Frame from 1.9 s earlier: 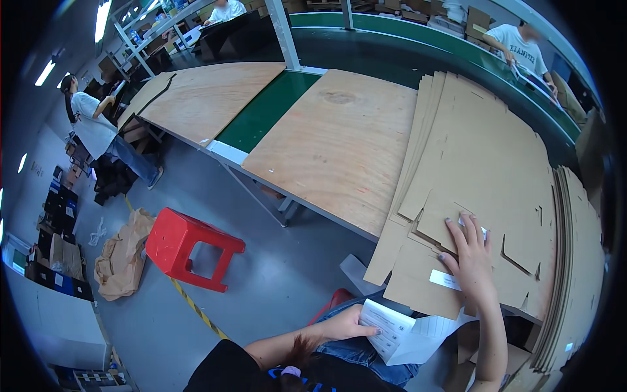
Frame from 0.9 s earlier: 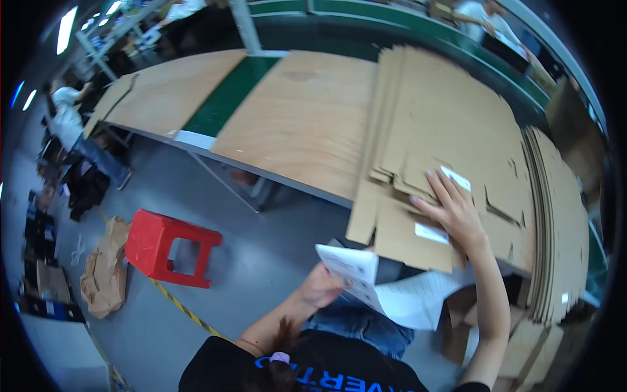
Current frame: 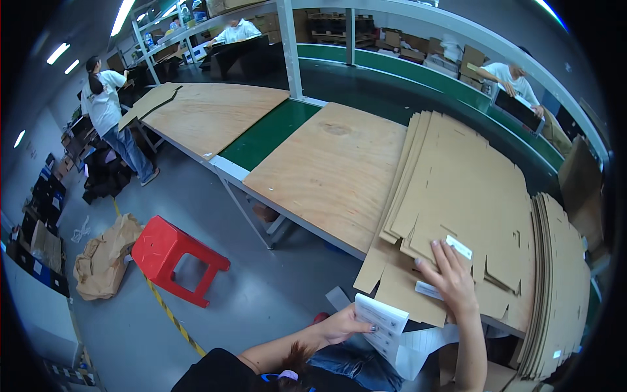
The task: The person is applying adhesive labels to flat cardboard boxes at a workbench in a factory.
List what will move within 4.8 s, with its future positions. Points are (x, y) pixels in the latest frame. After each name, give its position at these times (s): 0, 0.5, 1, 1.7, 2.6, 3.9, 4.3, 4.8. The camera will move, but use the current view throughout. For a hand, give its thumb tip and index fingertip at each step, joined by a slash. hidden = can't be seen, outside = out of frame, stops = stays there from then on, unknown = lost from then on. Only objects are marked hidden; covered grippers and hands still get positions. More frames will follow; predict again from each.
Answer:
strip of white adhesive labels: (382, 325) (391, 317) (408, 332) (381, 333) (384, 336) (456, 338) (393, 337) (369, 329)
bunch of flat cardboard boxes: (462, 206) (457, 201) (461, 205) (469, 201) (466, 228) (568, 278) (563, 273) (563, 273)
left hand: (368, 330)/(380, 310) (378, 321)/(389, 298) (393, 337)/(407, 321) (374, 342)/(379, 341) (372, 337)/(392, 330) (443, 338)/(456, 332) (370, 335)/(386, 331) (291, 315)/(302, 306)
right hand: (432, 271)/(418, 260) (418, 302)/(400, 290) (425, 301)/(421, 282) (417, 332)/(435, 327) (456, 344)/(461, 337) unknown

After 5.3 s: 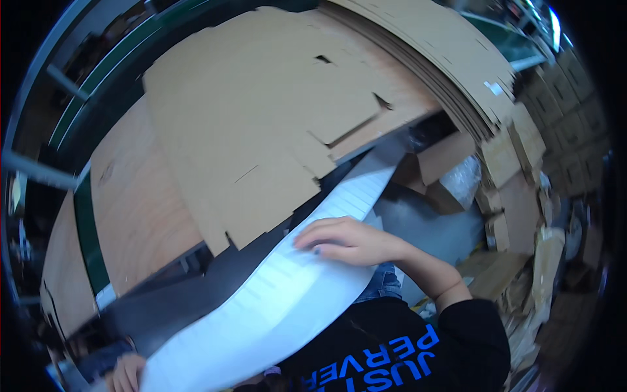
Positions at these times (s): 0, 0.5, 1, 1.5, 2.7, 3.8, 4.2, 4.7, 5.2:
strip of white adhesive labels: (245, 323) (255, 247) (288, 260) (312, 259) (310, 275) (311, 254) (306, 260) (297, 259) (271, 260)
flat cardboard box: (255, 118) (255, 118) (255, 118) (255, 118) (255, 118) (255, 118) (239, 101) (226, 80) (231, 94)
small white adhesive label: hidden hidden hidden (292, 244) (267, 173) (271, 180) (273, 174) (251, 137) (247, 160)
left hand: (150, 384)/(132, 376) (254, 251)/(239, 220) (287, 261)/(281, 247) (313, 281)/(310, 260) (304, 291)/(302, 280) (306, 272)/(305, 263) (300, 268)/(299, 248) (290, 269)/(284, 242) (257, 269)/(254, 248)
right hand: (321, 250)/(300, 245) (281, 231)/(252, 204) (307, 240)/(290, 236) (320, 230)/(317, 223) (291, 146)/(289, 149) (303, 215)/(278, 176) (304, 195)/(276, 171) (289, 157)/(257, 142) (279, 174)/(253, 162)

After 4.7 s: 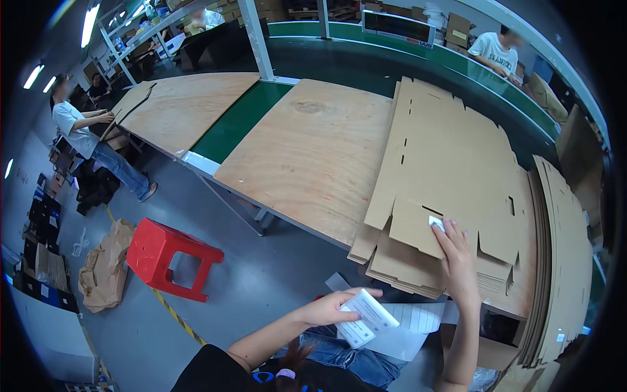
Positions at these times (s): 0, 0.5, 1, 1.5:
strip of white adhesive labels: (367, 318) (360, 303) (351, 317) (375, 317)
flat cardboard box: (453, 167) (451, 183) stops
small white adhesive label: (444, 227) (427, 236) (437, 228) (437, 228)
left hand: (357, 320)/(371, 300) (345, 298)/(358, 284) (342, 310)/(350, 291) (363, 321)/(372, 307)
right hand: (440, 260)/(437, 230) (425, 262)/(421, 238) (411, 277)/(412, 256) (400, 316)/(403, 305)

